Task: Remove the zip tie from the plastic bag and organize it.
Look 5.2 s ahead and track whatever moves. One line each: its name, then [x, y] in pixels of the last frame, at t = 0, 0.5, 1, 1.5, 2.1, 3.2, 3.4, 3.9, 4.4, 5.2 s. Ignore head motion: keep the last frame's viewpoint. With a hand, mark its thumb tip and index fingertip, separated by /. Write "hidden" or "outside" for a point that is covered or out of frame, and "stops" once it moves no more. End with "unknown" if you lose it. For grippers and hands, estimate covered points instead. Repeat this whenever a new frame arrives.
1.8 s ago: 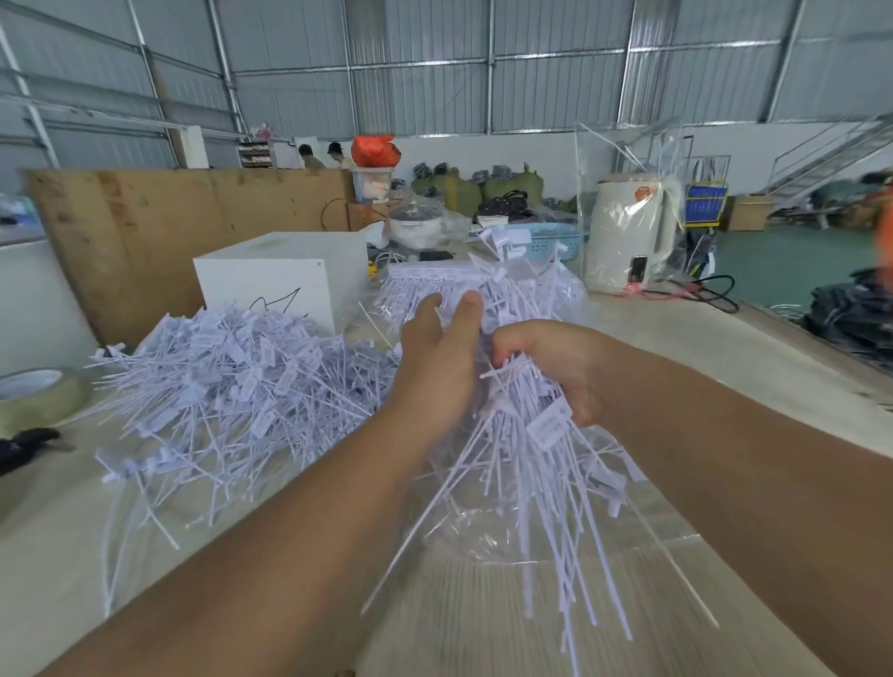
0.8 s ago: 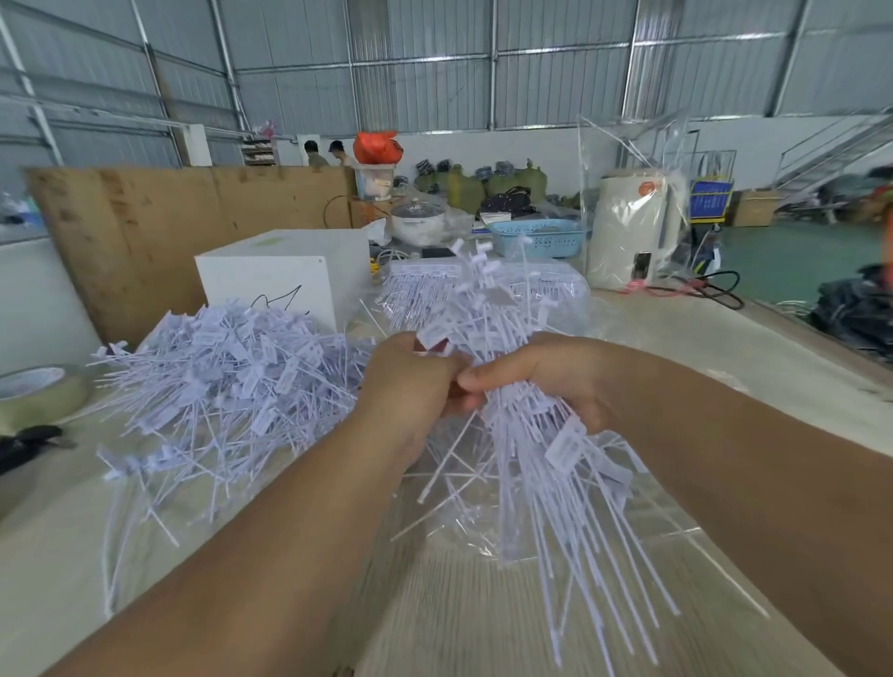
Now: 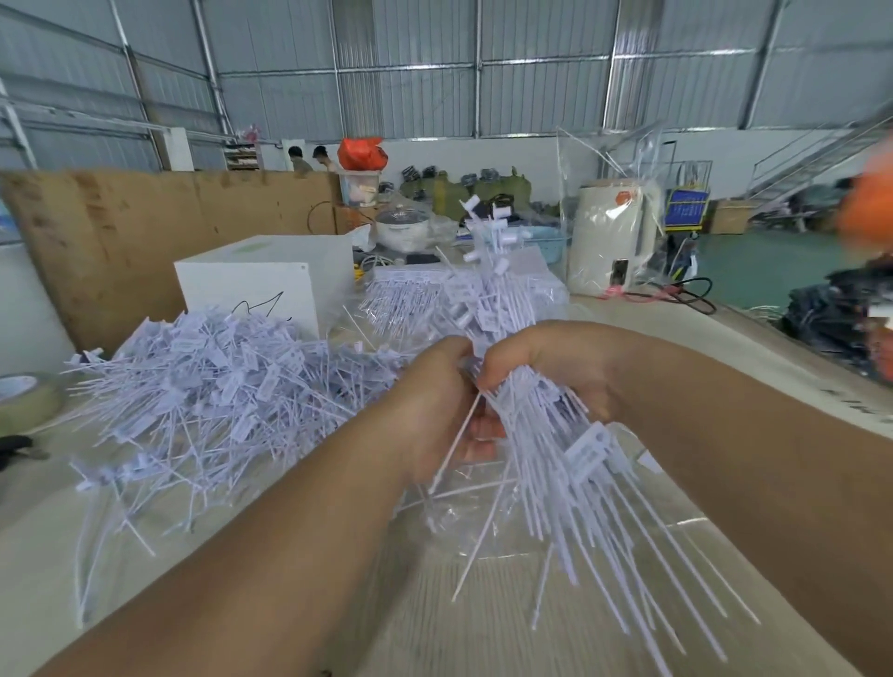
bundle of white zip ties: [530, 398] [564, 388] [639, 355] [643, 390] [632, 395] [525, 436] [519, 444] [519, 450] [508, 458] [505, 426]
clear plastic bag: [474, 489] [474, 489] [523, 413] [530, 431] [495, 426] [481, 373] [488, 374] [496, 380] [499, 352] [482, 341]
left hand: [473, 348]/[510, 386] [562, 331]/[572, 362] [548, 478]/[526, 450] [512, 462]/[500, 433] [444, 368]/[450, 379] [365, 304]/[382, 314] [368, 350]/[374, 339] [395, 361]/[399, 371] [387, 244]/[386, 262] [383, 256]/[394, 304]
right hand: [476, 395]/[467, 405] [511, 379]/[514, 376] [586, 352]/[590, 334] [620, 416]/[597, 379] [640, 462]/[585, 411] [569, 493]/[519, 387] [558, 507]/[511, 393] [564, 506]/[522, 403] [559, 517]/[507, 408] [557, 484]/[521, 378]

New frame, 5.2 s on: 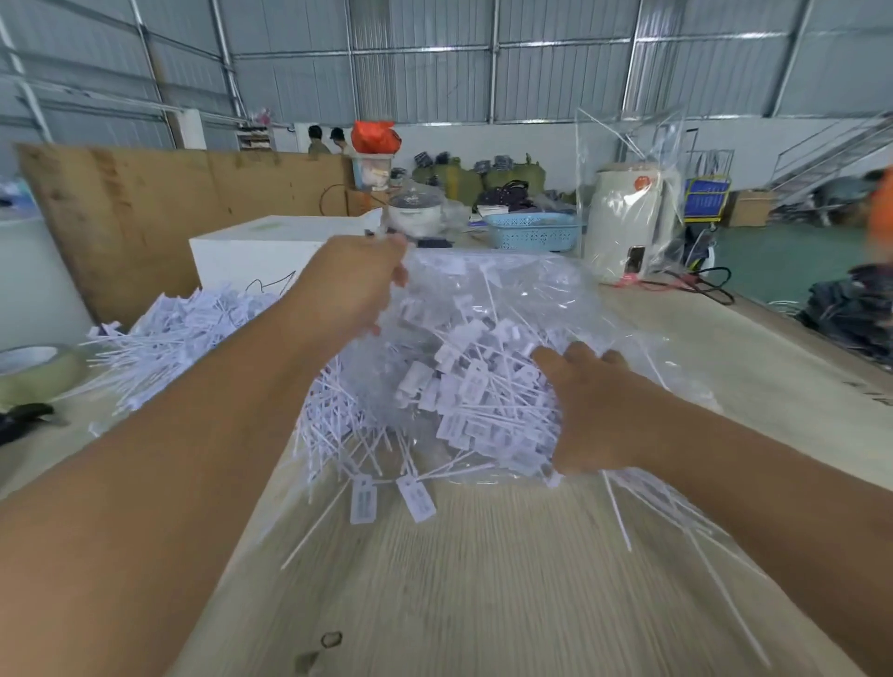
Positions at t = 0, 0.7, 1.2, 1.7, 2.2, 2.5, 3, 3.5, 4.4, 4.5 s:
bundle of white zip ties: [516, 408] [473, 414] [507, 412] [494, 411] [491, 413] [492, 429] [518, 385] [517, 377] [547, 376] [553, 378]
clear plastic bag: [495, 321] [526, 313] [482, 326] [465, 327] [495, 319] [496, 315] [489, 325] [488, 324] [476, 323] [475, 323]
left hand: [398, 232]/[408, 281] [454, 191]/[488, 219] [354, 359]/[340, 368] [332, 318]/[311, 341] [434, 374]/[437, 354] [419, 370]/[421, 367] [385, 390]/[387, 371] [362, 416]/[380, 402] [429, 442]/[409, 456] [439, 418]/[416, 438]
right hand: [568, 467]/[533, 360] [457, 411]/[441, 383] [526, 365]/[511, 364] [492, 367]/[499, 346] [451, 394]/[523, 387] [464, 365]/[505, 374] [482, 471]/[465, 371] [519, 399]/[473, 338] [459, 416]/[448, 333] [451, 417]/[459, 323]

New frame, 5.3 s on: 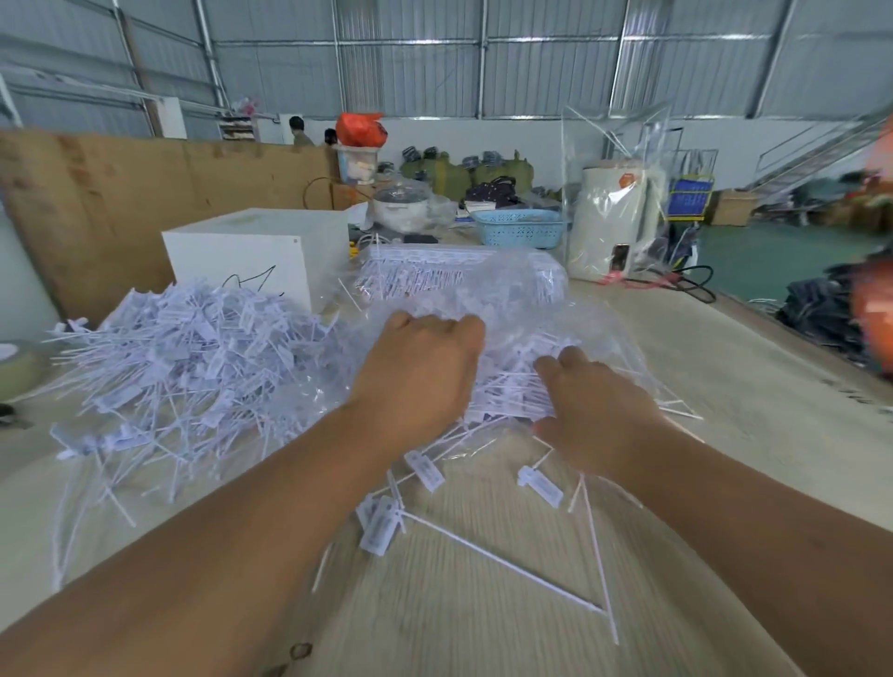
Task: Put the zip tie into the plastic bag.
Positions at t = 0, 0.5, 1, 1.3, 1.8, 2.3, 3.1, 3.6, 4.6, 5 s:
bundle of white zip ties: [530, 380] [523, 387] [523, 389] [523, 389] [563, 376] [526, 378] [478, 354] stops
clear plastic bag: [495, 332] [472, 339] [463, 335] [465, 340] [447, 338] [455, 353] [452, 364] [445, 356] [443, 335] [439, 333]
small bunch of white zip ties: [398, 505] [398, 505] [398, 505] [398, 505] [398, 505] [398, 505] [402, 506] [404, 489] [417, 374] [437, 358]
left hand: [459, 347]/[459, 351] [459, 391]/[436, 371] [462, 376]/[458, 383] [455, 361]/[448, 375] [469, 387]/[489, 389] [491, 418]/[459, 416] [441, 411]/[416, 433] [418, 396]/[399, 418] [369, 353]/[347, 361] [387, 390]/[395, 394]
right hand: [520, 415]/[539, 374] [531, 448]/[585, 440] [529, 479]/[557, 466] [529, 432]/[530, 425] [479, 394]/[485, 385] [498, 443]/[480, 439] [410, 505]/[411, 455] [427, 479]/[427, 478] [449, 385]/[449, 397] [446, 368]/[459, 381]

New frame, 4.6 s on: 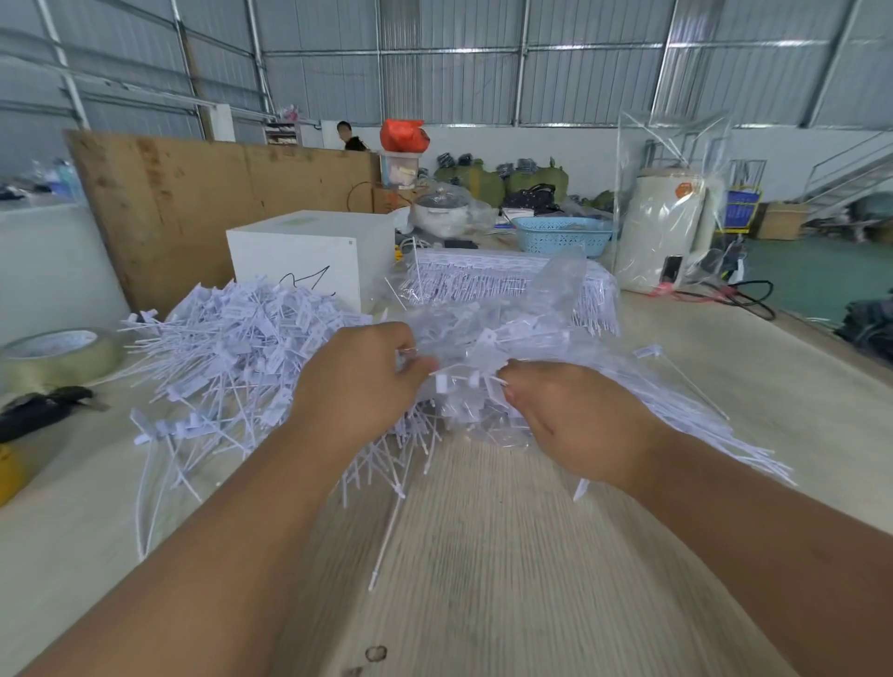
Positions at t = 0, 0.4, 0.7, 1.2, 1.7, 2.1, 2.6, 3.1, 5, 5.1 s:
clear plastic bag: [509, 342] [507, 340] [513, 345] [516, 343] [514, 345] [518, 326] [513, 322] [510, 339] [554, 355] [560, 356]
small bunch of white zip ties: [488, 380] [511, 365] [515, 357] [521, 354] [538, 344] [531, 388] [536, 383] [516, 352] [688, 495] [704, 499]
left hand: [434, 356]/[413, 363] [453, 394]/[460, 398] [423, 373]/[438, 361] [448, 400]/[469, 348] [423, 292]/[426, 315] [513, 380]/[511, 395] [488, 381]/[519, 369] [440, 428]/[410, 421] [672, 382]/[670, 374] [684, 387]/[688, 377]
right hand: [514, 393]/[516, 404] [514, 376]/[526, 389] [522, 365]/[535, 385] [531, 358]/[534, 386] [544, 354]/[548, 382] [508, 370]/[516, 397] [495, 361]/[515, 383] [510, 362]/[516, 383] [654, 475]/[664, 468] [662, 463]/[692, 482]

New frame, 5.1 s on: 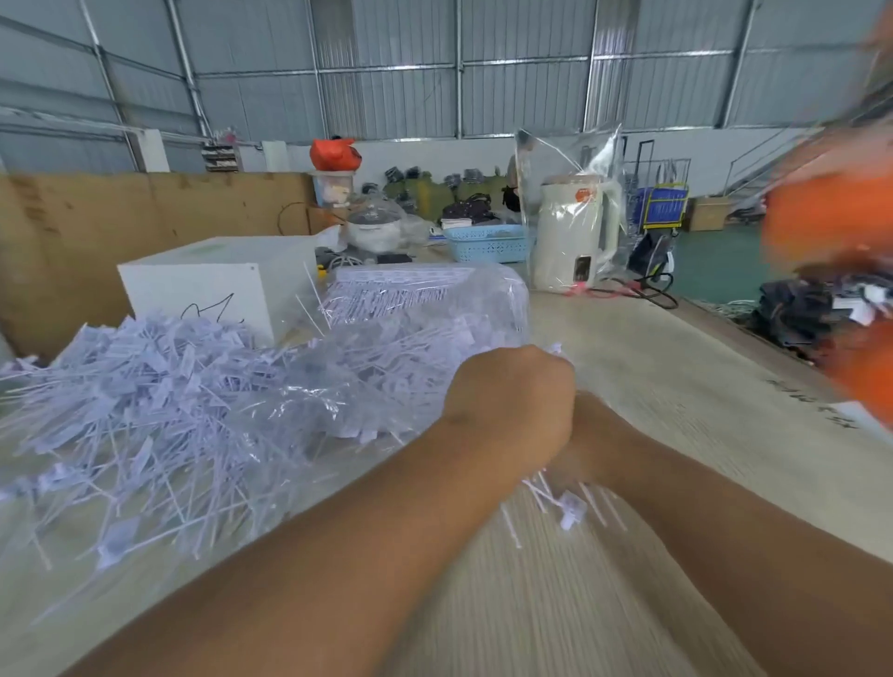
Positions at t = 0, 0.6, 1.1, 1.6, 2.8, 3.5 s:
bundle of white zip ties: [426, 360] [434, 362] [441, 363] [441, 375] [444, 350] [441, 354]
clear plastic bag: [426, 366] [432, 357] [438, 349] [437, 350] [450, 367] [413, 376]
small bunch of white zip ties: [551, 489] [525, 454] [503, 424] [489, 495] hidden hidden

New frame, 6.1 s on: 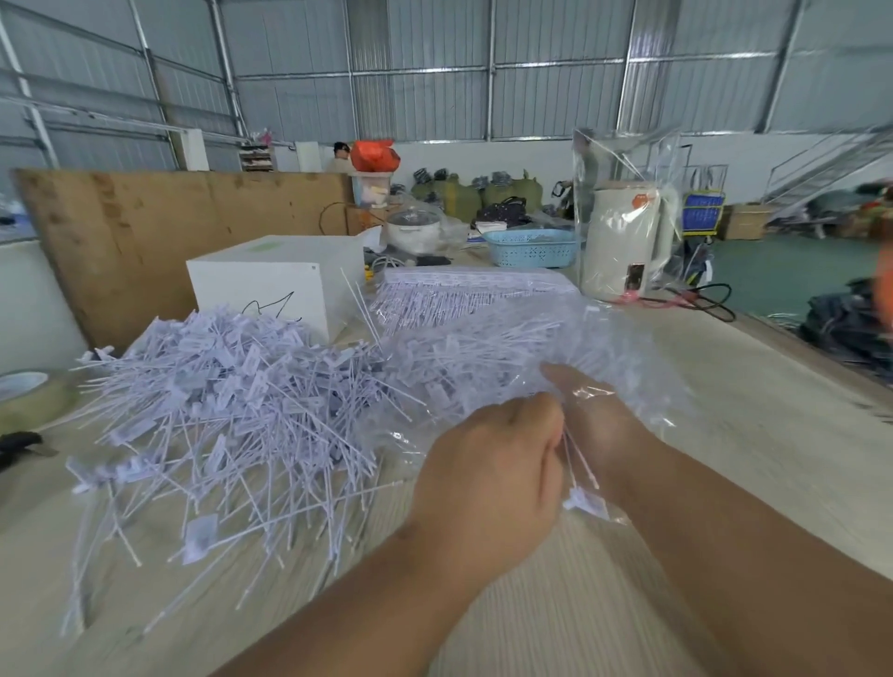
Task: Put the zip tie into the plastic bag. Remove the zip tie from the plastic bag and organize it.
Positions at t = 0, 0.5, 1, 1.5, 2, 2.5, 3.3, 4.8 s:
clear plastic bag: [523, 370] [522, 373] [520, 376] [518, 382] [525, 384] [543, 380] [525, 364] [525, 364]

